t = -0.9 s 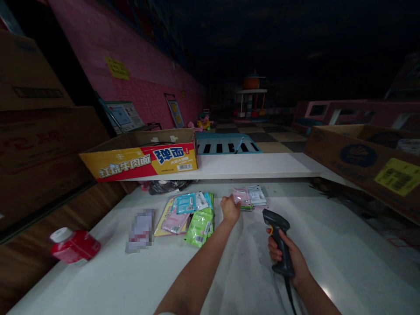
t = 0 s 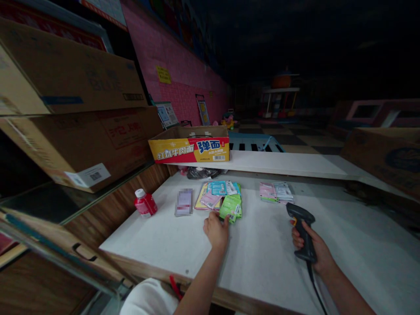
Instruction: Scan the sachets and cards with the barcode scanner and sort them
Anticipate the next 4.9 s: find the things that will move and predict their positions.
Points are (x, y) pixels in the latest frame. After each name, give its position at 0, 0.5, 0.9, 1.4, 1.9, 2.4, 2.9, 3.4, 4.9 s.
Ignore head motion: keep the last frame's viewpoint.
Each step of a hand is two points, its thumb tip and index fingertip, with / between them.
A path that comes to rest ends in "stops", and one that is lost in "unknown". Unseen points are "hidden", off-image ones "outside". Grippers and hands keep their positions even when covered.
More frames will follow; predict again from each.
black barcode scanner: (303, 227) (280, 236) (272, 240) (264, 245) (288, 234) (312, 225) (310, 221) (308, 221) (311, 228)
green sachet: (228, 207) (230, 210) (222, 206) (217, 204) (219, 204) (254, 197) (279, 183) (284, 189) (284, 189)
left hand: (225, 217)/(219, 215) (224, 222)/(224, 221) (218, 215)/(215, 217) (214, 215)/(212, 217) (216, 214)/(213, 217) (252, 202)/(246, 204) (278, 186)/(274, 186) (276, 192)/(275, 193) (223, 189)/(212, 186)
right hand: (300, 222)/(292, 224) (272, 230)/(270, 231) (262, 240)/(261, 236) (253, 242)/(253, 245) (279, 228)/(275, 229) (311, 218)/(304, 218) (308, 213)/(301, 216) (308, 213)/(299, 215) (307, 224)/(302, 222)

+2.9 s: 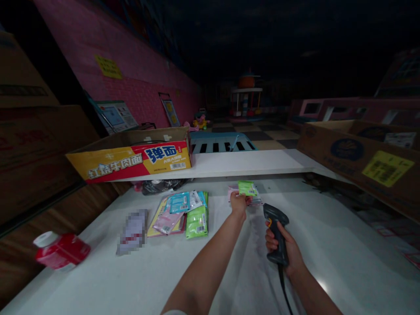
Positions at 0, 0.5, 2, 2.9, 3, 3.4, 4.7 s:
black barcode scanner: (278, 230) (277, 230) (280, 237) (279, 238) (278, 237) (260, 251) (278, 234)
blue sachet: (178, 203) (178, 203) (178, 203) (188, 195) (192, 206) (198, 238) (214, 222)
left hand: (246, 192)/(242, 193) (245, 199)/(244, 201) (185, 207)/(172, 206) (185, 203)/(185, 201) (188, 209)/(189, 209) (191, 236)/(196, 238) (208, 222)/(205, 222)
right hand: (275, 222)/(269, 225) (275, 221)/(267, 224) (276, 234)/(271, 232) (276, 235)/(272, 233) (275, 234)/(270, 232) (249, 249)/(250, 247) (276, 228)/(270, 230)

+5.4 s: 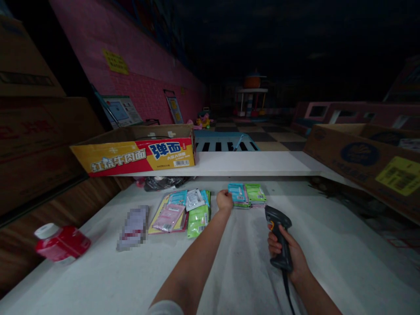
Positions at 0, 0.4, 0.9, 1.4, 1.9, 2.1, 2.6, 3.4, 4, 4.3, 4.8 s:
black barcode scanner: (280, 234) (280, 234) (281, 237) (283, 238) (278, 242) (262, 252) (236, 279) (284, 241) (284, 236) stops
pink sachet: (169, 217) (169, 217) (169, 217) (171, 218) (184, 233) (181, 226) (182, 226) (199, 226) (246, 191) (251, 188) (254, 193)
left hand: (232, 193)/(232, 192) (233, 193)/(233, 197) (186, 211)/(188, 205) (172, 225)/(159, 217) (179, 239)/(180, 230) (181, 240)/(178, 225) (181, 242)/(178, 227) (196, 236)/(194, 222) (243, 196)/(240, 186) (249, 191)/(243, 181) (251, 201)/(251, 196)
right hand: (277, 226)/(271, 228) (277, 228)/(272, 229) (278, 232)/(273, 231) (279, 235)/(275, 232) (273, 237)/(269, 236) (253, 248)/(250, 247) (223, 279)/(226, 276) (280, 235)/(274, 235) (282, 227)/(275, 229) stops

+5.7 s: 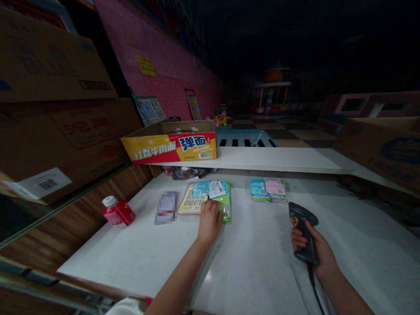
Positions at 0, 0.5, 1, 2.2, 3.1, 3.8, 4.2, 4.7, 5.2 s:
black barcode scanner: (304, 229) (306, 231) (306, 232) (268, 234) (289, 221) (287, 220) (288, 220) (288, 222) (288, 225)
green sachet: (224, 208) (222, 209) (222, 211) (217, 206) (257, 184) (257, 183) (258, 184) (259, 187) (259, 187)
left hand: (220, 211)/(223, 205) (216, 225)/(223, 210) (220, 224)/(226, 214) (218, 221)/(221, 210) (255, 191)/(260, 185) (257, 192)/(262, 188) (259, 195)/(257, 183) (248, 193)/(249, 188) (203, 192)/(192, 191)
right hand: (301, 223)/(297, 223) (303, 226)/(297, 225) (303, 227)/(298, 226) (259, 229)/(257, 229) (289, 213)/(280, 215) (287, 212)/(279, 214) (287, 212)/(279, 214) (287, 215)/(279, 216) (286, 218)/(279, 218)

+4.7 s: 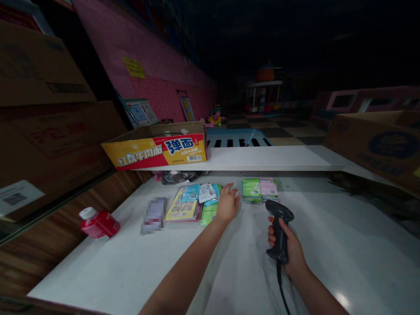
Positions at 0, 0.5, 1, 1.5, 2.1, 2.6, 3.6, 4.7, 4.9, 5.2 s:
black barcode scanner: (280, 226) (280, 229) (277, 228) (250, 244) (241, 248) (275, 234) (283, 225) stops
blue sachet: (190, 193) (191, 192) (198, 196) (197, 201) (196, 201) (212, 193) (262, 182) (267, 186) stops
left hand: (239, 196)/(240, 191) (193, 198)/(181, 197) (194, 206)/(193, 210) (194, 213)/(195, 216) (193, 212)/(195, 213) (210, 202)/(209, 204) (261, 183)/(258, 184) (258, 195)/(257, 188) (245, 198)/(245, 192) (211, 207)/(197, 196)
right hand: (278, 219)/(271, 220) (277, 222)/(271, 222) (274, 222)/(269, 223) (239, 243)/(239, 238) (228, 250)/(232, 249) (269, 227)/(262, 228) (280, 216)/(273, 219) (280, 217)/(274, 219) (281, 220)/(274, 221) (281, 222)/(275, 222)

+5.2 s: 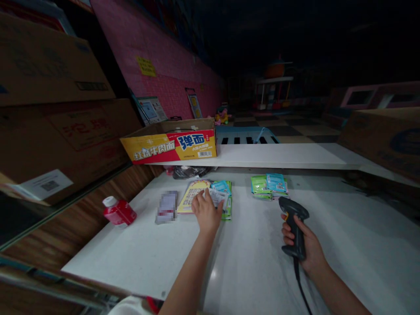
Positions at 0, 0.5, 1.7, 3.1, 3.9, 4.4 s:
black barcode scanner: (295, 222) (295, 222) (277, 232) (298, 226) (296, 223) (295, 223)
silver-white sachet: (217, 199) (215, 198) (218, 213) hidden (259, 180) (263, 180)
left hand: (221, 200)/(208, 189) (218, 202)/(203, 193) (220, 207)/(219, 200) unknown
right hand: (291, 217)/(285, 217) (291, 217)/(285, 217) (268, 233)/(266, 228) (297, 219)/(287, 221) (294, 214)/(285, 217) (294, 215)/(286, 218)

